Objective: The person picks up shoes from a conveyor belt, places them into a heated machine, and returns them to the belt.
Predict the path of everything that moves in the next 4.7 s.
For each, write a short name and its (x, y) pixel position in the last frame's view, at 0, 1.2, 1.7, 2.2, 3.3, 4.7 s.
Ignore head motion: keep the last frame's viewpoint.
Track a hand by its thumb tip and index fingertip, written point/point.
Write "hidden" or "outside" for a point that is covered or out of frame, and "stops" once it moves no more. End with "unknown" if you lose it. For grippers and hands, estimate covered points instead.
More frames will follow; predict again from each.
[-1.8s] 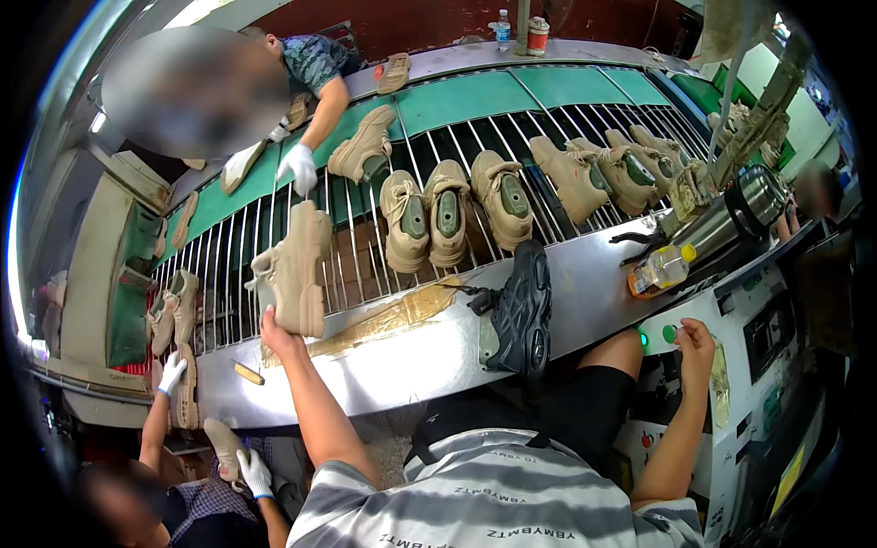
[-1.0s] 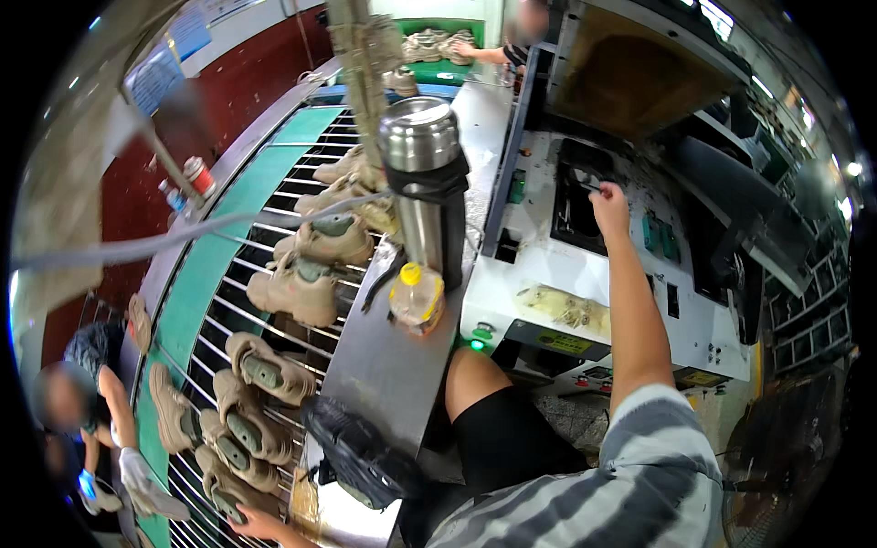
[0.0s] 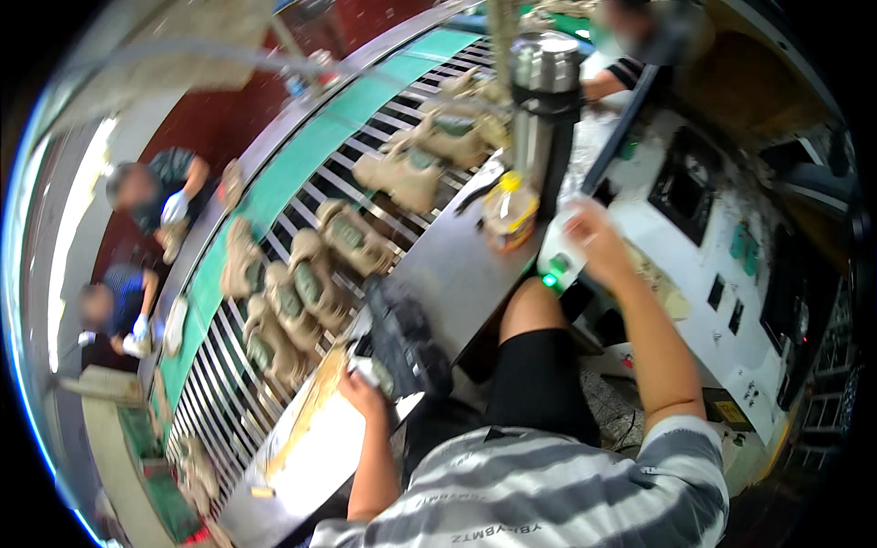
black sneaker: (404, 340) (731, 166) (700, 171) (697, 170) hidden hidden
black sneaker: hidden (796, 289) (796, 289) (804, 286) (701, 323) (255, 376)
left hand: (356, 374)/(345, 368) (431, 352)/(438, 352) (452, 353)/(458, 351) (536, 295)/(550, 291) (505, 449)/(509, 404) (282, 393)/(254, 390)
right hand: (564, 237)/(566, 217) (737, 159)/(750, 152) (692, 172)/(717, 172) (794, 304)/(807, 296) (705, 370)/(686, 326) (425, 368)/(426, 367)

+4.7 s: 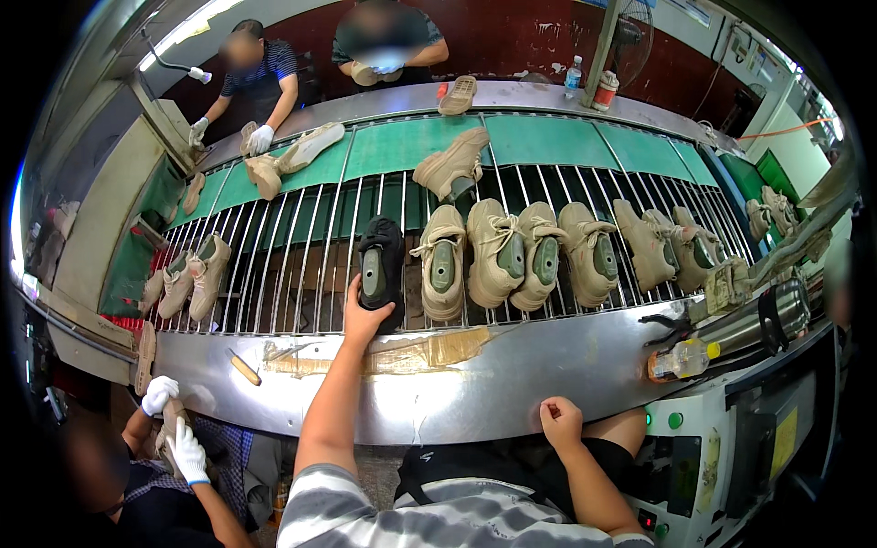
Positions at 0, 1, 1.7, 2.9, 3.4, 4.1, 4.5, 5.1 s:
black sneaker: (381, 267) hidden (396, 277) stops
beige sneaker: (452, 164) (460, 170) (476, 328) outside outside outside hidden outside
left hand: (392, 307)/(362, 275) (452, 161)/(447, 166) (415, 375)/(456, 369) (690, 514)/(648, 529) outside (611, 522)/(602, 516) (607, 519)/(602, 515) (603, 525)/(600, 520)
right hand: (544, 405)/(545, 405) (538, 409)/(538, 412) (544, 417)/(541, 388) outside/(661, 547) outside unknown

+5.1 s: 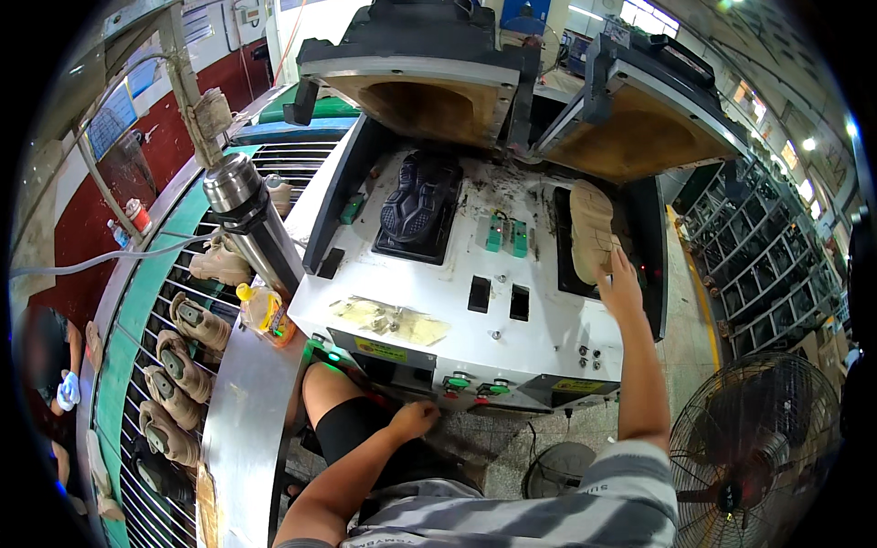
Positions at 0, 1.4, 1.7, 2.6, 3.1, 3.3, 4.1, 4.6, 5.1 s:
black sneaker: (418, 199) hidden (437, 194) (187, 512) (180, 511) (180, 517) (171, 521) (173, 514) (151, 486)
left hand: (437, 415)/(434, 414) (250, 518)/(252, 515) (248, 515)/(249, 512) (230, 538)/(199, 546) (196, 484)/(165, 481) (189, 506)/(168, 509) (166, 529)/(156, 536) (179, 526)/(172, 537) (166, 503)/(149, 504)
right hand: (598, 268)/(612, 251) (400, 188)/(450, 168) (401, 247)/(437, 226) (270, 539)/(259, 528) (281, 475)/(278, 470) (282, 470)/(282, 468) (258, 460)/(260, 459) stops

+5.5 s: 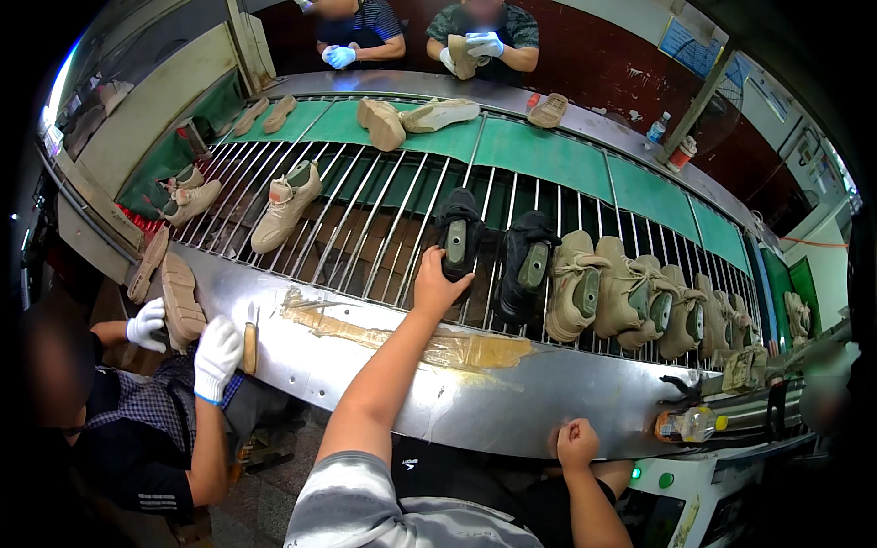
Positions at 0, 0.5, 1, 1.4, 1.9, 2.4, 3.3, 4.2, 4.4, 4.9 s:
black sneaker: (458, 236) (468, 250) stops
beige sneaker: (381, 123) (385, 120) (384, 120) (360, 205) (515, 516) outside outside outside outside outside
left hand: (469, 275)/(443, 251) (408, 147)/(372, 143) (382, 135)/(362, 134) (322, 249)/(335, 241) (413, 492)/(456, 465) (581, 520)/(594, 499) outside outside (615, 515)/(603, 517) (536, 417)/(529, 415)
right hand: (570, 427)/(571, 429) (567, 440)/(568, 442) (558, 443)/(561, 445) (550, 439)/(554, 438) (587, 463)/(571, 461) outside outside outside outside outside

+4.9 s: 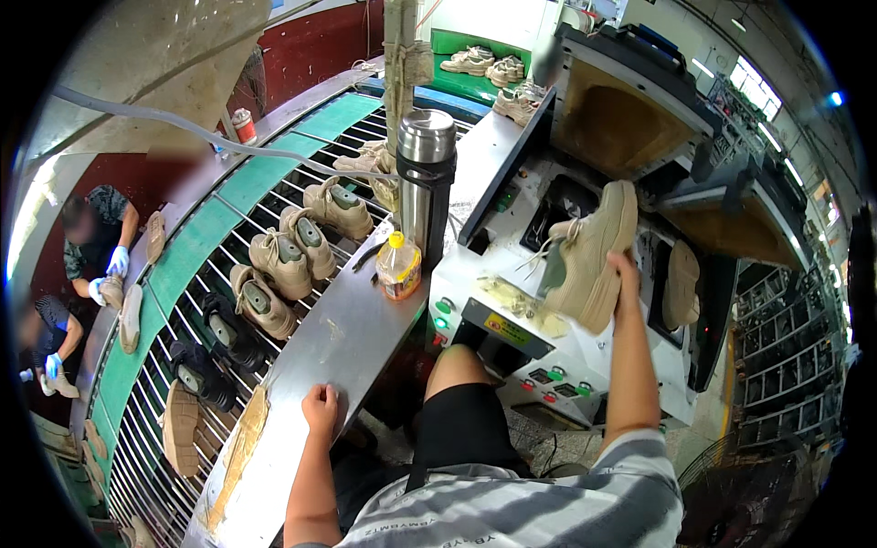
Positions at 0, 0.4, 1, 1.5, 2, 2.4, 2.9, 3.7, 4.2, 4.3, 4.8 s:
beige sneaker: (681, 285) (681, 285) (681, 285) (681, 284) (702, 324) (412, 403) (230, 522) (220, 506) (174, 422) (176, 416) (188, 417)
beige sneaker: (592, 256) (578, 208) (570, 211) (570, 211) hidden hidden hidden hidden hidden hidden hidden
beige sneaker: (181, 427) (181, 427) (181, 427) (181, 427) (181, 427) (181, 427) (181, 427) (187, 416) (358, 376) (434, 381) (663, 374)
left hand: (330, 388)/(329, 392) (331, 396)/(331, 400) (408, 347)/(406, 340) (379, 395)/(384, 388) (381, 427)/(382, 417) (359, 465)/(348, 422) outside (260, 530)/(232, 535) (200, 433)/(181, 441) (201, 429)/(181, 438) (232, 450)/(217, 449)
right hand: (611, 256)/(616, 236) (573, 190)/(602, 178) (617, 284)/(630, 268) (674, 285)/(680, 280) (670, 319)/(694, 318) (420, 457)/(400, 429) (193, 453)/(201, 431) (200, 414)/(200, 420) (404, 415)/(367, 386) (470, 433)/(436, 386) (666, 415)/(682, 380)

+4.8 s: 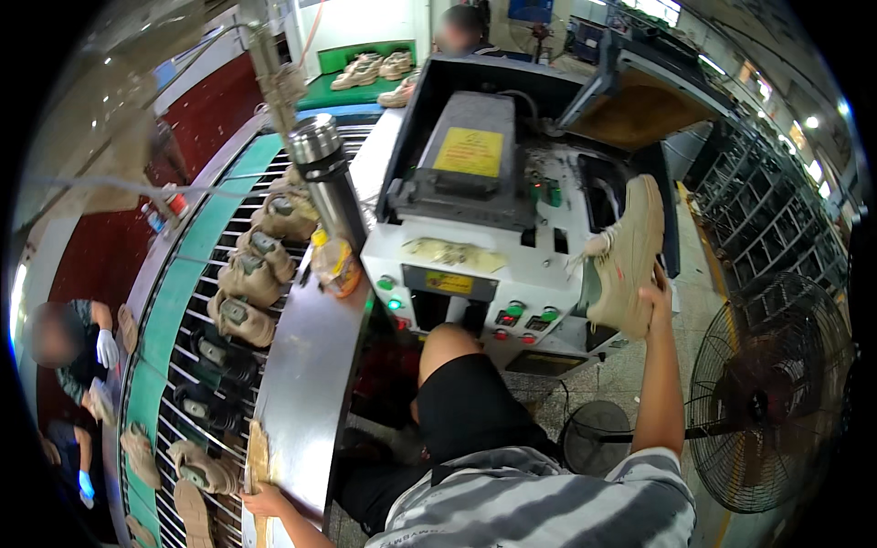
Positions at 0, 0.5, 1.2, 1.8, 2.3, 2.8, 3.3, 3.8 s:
beige sneaker: (626, 258) (620, 177) (614, 193) (614, 193) hidden hidden hidden hidden
beige sneaker: (193, 514) (193, 514) (193, 514) (193, 514) (198, 511) (210, 532) (283, 503) (296, 389)
left hand: (255, 485)/(241, 489) (302, 464)/(293, 463) (512, 361)/(510, 359) (405, 391)/(405, 385) (223, 537)/(190, 523) outside (301, 541)/(304, 509) (320, 408)/(323, 383)
right hand: (643, 289)/(647, 255) (619, 174)/(634, 161) (662, 288)/(662, 287) (571, 404)/(568, 409) (536, 363)/(537, 364) (512, 372)/(511, 371) (503, 370)/(502, 367) (542, 374)/(543, 374)

